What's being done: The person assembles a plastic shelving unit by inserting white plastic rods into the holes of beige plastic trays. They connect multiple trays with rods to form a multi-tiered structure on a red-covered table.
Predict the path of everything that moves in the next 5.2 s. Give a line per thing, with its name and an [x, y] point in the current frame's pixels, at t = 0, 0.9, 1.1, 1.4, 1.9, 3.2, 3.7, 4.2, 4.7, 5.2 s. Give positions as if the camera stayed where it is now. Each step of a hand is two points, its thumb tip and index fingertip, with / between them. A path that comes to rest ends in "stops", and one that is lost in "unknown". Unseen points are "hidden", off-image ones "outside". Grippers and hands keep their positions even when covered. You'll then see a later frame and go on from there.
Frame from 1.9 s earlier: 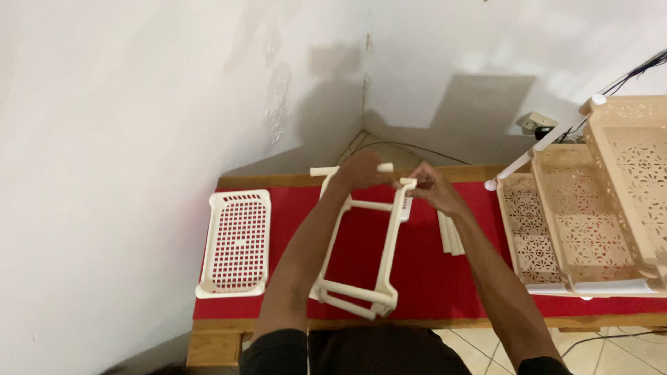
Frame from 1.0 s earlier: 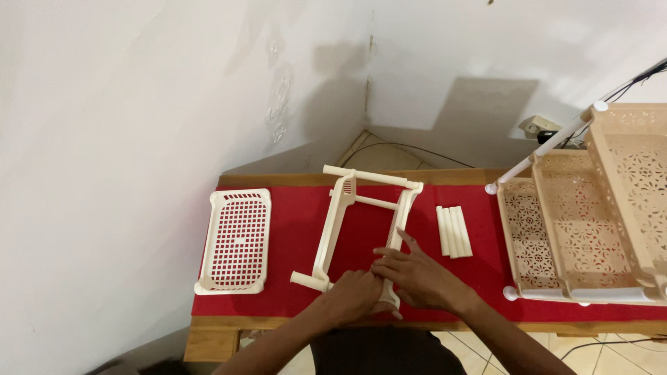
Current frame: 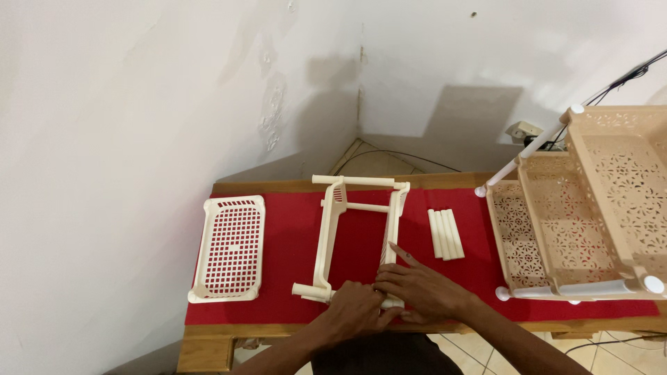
cream lattice tray: [392, 237] [404, 222] [401, 223] [405, 228] [427, 223] [237, 233] [232, 239] stops
cream lattice tray with short feet: [328, 235] [336, 230] [334, 229] [341, 228] stops
white plastic rod: [357, 299] [370, 289] [369, 288] [381, 285] stops
left hand: [399, 312]/[375, 312] [406, 308]/[389, 291] [405, 279]/[385, 285] [419, 231]/[392, 206] [424, 228]/[415, 193] [204, 236]/[208, 221] [202, 245]/[204, 232] [206, 245]/[208, 233] stops
right hand: [393, 313]/[376, 287] [398, 270]/[392, 263] [397, 260]/[393, 252] [413, 245]/[421, 221] [431, 233]/[442, 218] [271, 228]/[280, 230] [259, 233]/[270, 235] [261, 233]/[270, 234] [257, 239]/[266, 235] [255, 236]/[273, 218]

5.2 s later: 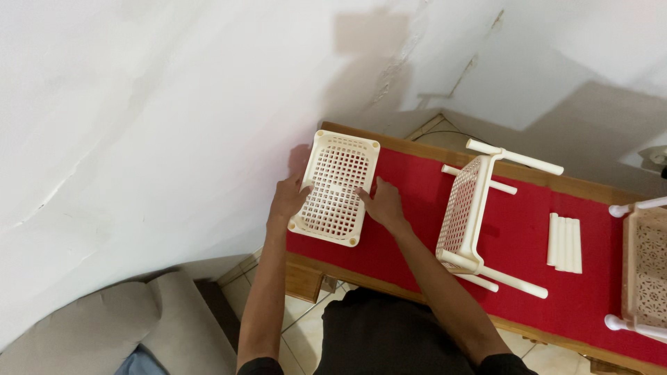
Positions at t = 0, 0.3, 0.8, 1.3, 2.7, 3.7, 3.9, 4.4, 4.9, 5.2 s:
cream lattice tray with short feet: [465, 211] [465, 211] [473, 214] [453, 211] [442, 214] [451, 218] [446, 217] [445, 217] [449, 219] [451, 218]
white plastic rod: [534, 162] [534, 162] [534, 162] [529, 164] [512, 163] [515, 165] [509, 166] [521, 167] [533, 226] [534, 230]
left hand: [309, 189]/[304, 178] [351, 164]/[345, 149] [496, 202]/[481, 171] [496, 163]/[502, 141] [490, 164]/[495, 158] [501, 167]/[511, 156] [500, 168]/[500, 160] [516, 172]/[501, 158] [524, 180]/[503, 158] [520, 169]/[503, 158]
right hand: [356, 191]/[375, 179] [372, 186]/[385, 161] [562, 199]/[568, 186] [519, 170]/[522, 153] [509, 162]/[510, 171] [509, 169]/[514, 162] [512, 159]/[511, 177] [519, 176]/[517, 177] [526, 224]/[533, 232] [529, 227]/[536, 234]

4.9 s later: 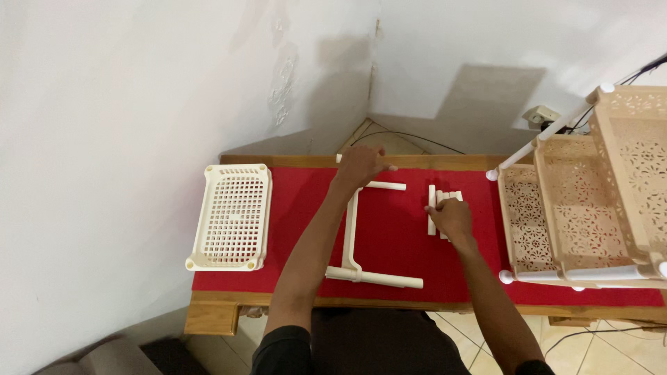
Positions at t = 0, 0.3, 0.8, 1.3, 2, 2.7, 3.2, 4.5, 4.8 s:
cream lattice tray with short feet: [350, 223] [352, 222] [356, 223] [354, 210] [347, 190] stops
white plastic rod: [392, 280] [392, 280] [392, 280] [401, 270] [393, 238] [398, 241] [393, 239] [423, 212] [428, 209]
left hand: [397, 172]/[380, 156] [393, 163]/[380, 156] [399, 163]/[384, 143] [375, 283]/[365, 274] [382, 247]/[372, 236] [383, 248]/[372, 239] [381, 248]/[384, 234] [384, 255]/[386, 214] [382, 253]/[384, 217]
right hand: [426, 209]/[436, 214] [431, 211]/[440, 215] [409, 222]/[406, 223] [393, 267]/[394, 277] [386, 246]/[389, 231] [391, 234]/[394, 250] [389, 249]/[387, 234] [416, 209]/[431, 206] [418, 207]/[431, 206]

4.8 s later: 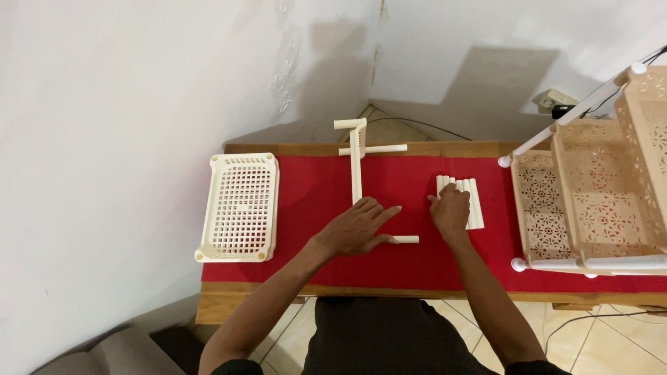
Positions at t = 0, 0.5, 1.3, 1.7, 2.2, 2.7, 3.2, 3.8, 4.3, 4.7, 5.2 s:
cream lattice tray with short feet: [356, 177] [359, 184] [371, 168] [368, 174] [361, 190] [359, 196] [356, 193] [353, 194] [362, 191] stops
white plastic rod: [387, 149] [387, 149] [408, 99] [417, 224] [412, 240] [409, 245] [409, 247] [410, 250] [412, 250] [410, 250] [413, 244]
white plastic rod: [398, 240] [398, 240] [392, 199] [413, 115] [395, 128] [393, 134] stops
left hand: [395, 243]/[396, 207] [340, 173]/[344, 168] [357, 163]/[360, 154] [358, 160]/[358, 151] [355, 186]/[352, 161] [351, 189]/[343, 165] [389, 253]/[371, 250] [384, 253]/[379, 246] [386, 255]/[384, 245] [379, 252]/[378, 249] [387, 258]/[395, 240]
right hand: [428, 197]/[441, 195] [386, 203]/[381, 204] [368, 169]/[365, 156] [371, 171]/[367, 170] [363, 197]/[360, 180] [399, 186]/[384, 192] [395, 244]/[402, 259] [398, 257]/[402, 246] [402, 246]/[407, 260] [397, 252]/[399, 260] [409, 242]/[406, 234]

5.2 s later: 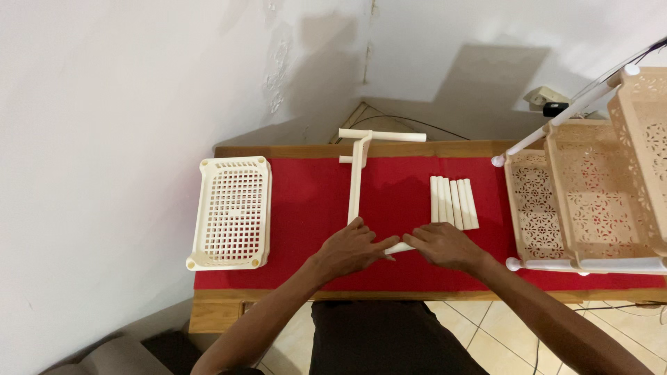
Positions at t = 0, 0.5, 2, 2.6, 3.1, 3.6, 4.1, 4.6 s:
cream lattice tray with short feet: [356, 191] [351, 189] [348, 214] [348, 215] [349, 214] stops
white plastic rod: [411, 245] [421, 197] stops
white plastic rod: [399, 136] [399, 136] [387, 144] [387, 148] [387, 148] [388, 153] [394, 153] [398, 159]
left hand: [384, 259]/[393, 240] [397, 258]/[397, 224] [370, 149]/[367, 152] [380, 158]/[375, 151] [376, 153]/[374, 152] [378, 160]/[383, 147] [379, 153]/[380, 150] [392, 168]/[392, 153]
right hand: [407, 242]/[404, 234] [415, 199]/[426, 204] [382, 142]/[384, 162] [388, 159]/[390, 146] [380, 152]/[393, 159] [389, 159]/[391, 146] [391, 151]/[396, 160] [403, 166]/[399, 154]

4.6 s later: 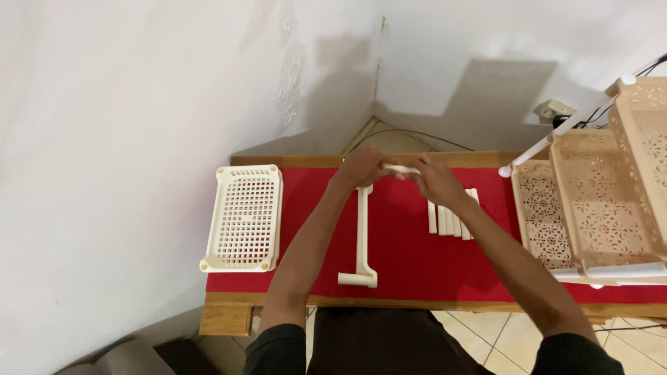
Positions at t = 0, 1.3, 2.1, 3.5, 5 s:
white plastic rod: [406, 170] [422, 209] stops
left hand: [401, 178]/[400, 163] [328, 185]/[328, 190] [345, 206]/[345, 202] [408, 272]/[405, 241] [409, 277]/[412, 254]
right hand: [411, 176]/[407, 164] [352, 214]/[361, 199] [402, 215]/[405, 205] [405, 280]/[403, 262] [407, 272]/[404, 265]

